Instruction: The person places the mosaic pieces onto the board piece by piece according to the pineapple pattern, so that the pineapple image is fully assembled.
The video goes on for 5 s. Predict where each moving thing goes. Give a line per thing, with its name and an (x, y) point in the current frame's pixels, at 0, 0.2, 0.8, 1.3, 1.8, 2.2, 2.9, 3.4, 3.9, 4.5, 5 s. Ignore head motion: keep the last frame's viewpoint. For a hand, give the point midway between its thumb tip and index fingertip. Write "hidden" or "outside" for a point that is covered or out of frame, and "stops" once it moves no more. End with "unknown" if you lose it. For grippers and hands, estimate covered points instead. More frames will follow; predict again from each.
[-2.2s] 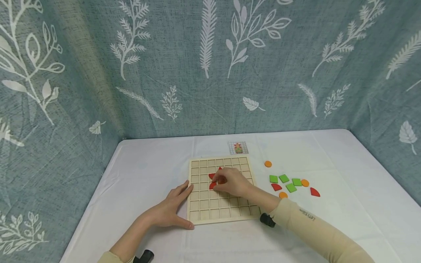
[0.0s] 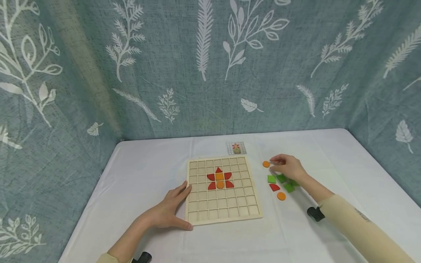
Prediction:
orange round tile: (266, 164) (266, 164) (263, 163) (244, 176) (233, 189) (231, 192) stops
green square tile: (272, 179) (272, 179) (272, 179) (272, 179) (272, 179) (272, 179) (272, 179) (271, 179) (271, 179) (268, 177) (258, 173)
right hand: (260, 164) (257, 163) (254, 163) (236, 176) (224, 187) (224, 190) (227, 185) (255, 175) (264, 178) (262, 177) (251, 174)

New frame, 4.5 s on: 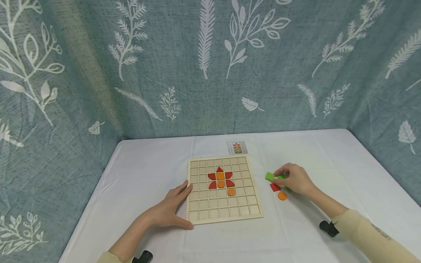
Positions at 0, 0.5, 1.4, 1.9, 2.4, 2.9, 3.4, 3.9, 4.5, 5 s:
green square tile: (270, 177) (259, 172) (224, 190) stops
orange round tile: (304, 183) (304, 183) (304, 183) (304, 183) (304, 183) (304, 183) (305, 182) (305, 182) (303, 180) (268, 174)
right hand: (263, 176) (253, 173) (219, 190) (218, 190) (219, 186) (246, 176) (275, 172) (291, 179) (290, 179) (257, 174)

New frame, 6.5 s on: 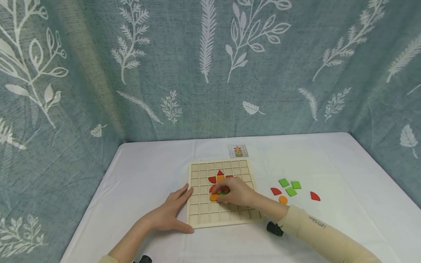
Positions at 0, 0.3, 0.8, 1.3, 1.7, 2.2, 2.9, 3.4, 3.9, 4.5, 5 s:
green square tile: (291, 191) (291, 191) (291, 191) (291, 191) (291, 191) (290, 191) (287, 186) (261, 186) (245, 195) (237, 204) (234, 204)
right hand: (206, 195) (207, 193) (238, 180) (270, 181) (281, 187) (281, 189) (277, 185) (254, 185) (238, 193) (229, 201) (227, 201)

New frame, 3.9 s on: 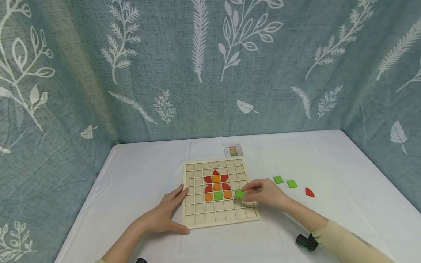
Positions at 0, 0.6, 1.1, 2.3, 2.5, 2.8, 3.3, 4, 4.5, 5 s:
green square tile: (240, 194) (232, 203) stops
orange round tile: (278, 198) (278, 198) (278, 198) (278, 198) (278, 198) (278, 198) (278, 197) (262, 192) (244, 195) (222, 203)
right hand: (233, 193) (224, 200) (222, 200) (258, 181) (264, 181) (267, 190) (268, 196) (254, 192) (235, 195) (214, 202)

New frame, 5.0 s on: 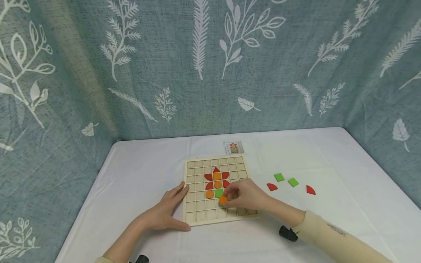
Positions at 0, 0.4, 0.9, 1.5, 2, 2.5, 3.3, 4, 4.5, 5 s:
green square tile: (293, 182) (293, 182) (293, 182) (293, 182) (293, 182) (293, 182) (291, 182) (275, 180) (251, 183) (225, 194)
right hand: (215, 200) (213, 201) (213, 200) (231, 194) (259, 186) (286, 181) (283, 180) (268, 180) (245, 183) (220, 194)

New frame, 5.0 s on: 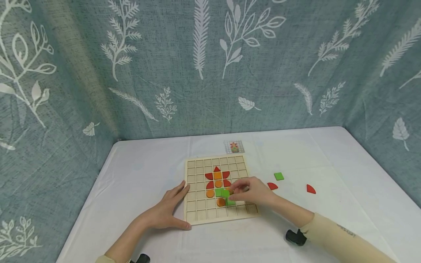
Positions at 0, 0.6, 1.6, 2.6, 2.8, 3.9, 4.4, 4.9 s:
green square tile: (226, 194) (213, 204) stops
right hand: (221, 193) (208, 203) (222, 193) (261, 181) (265, 179) (260, 186) stops

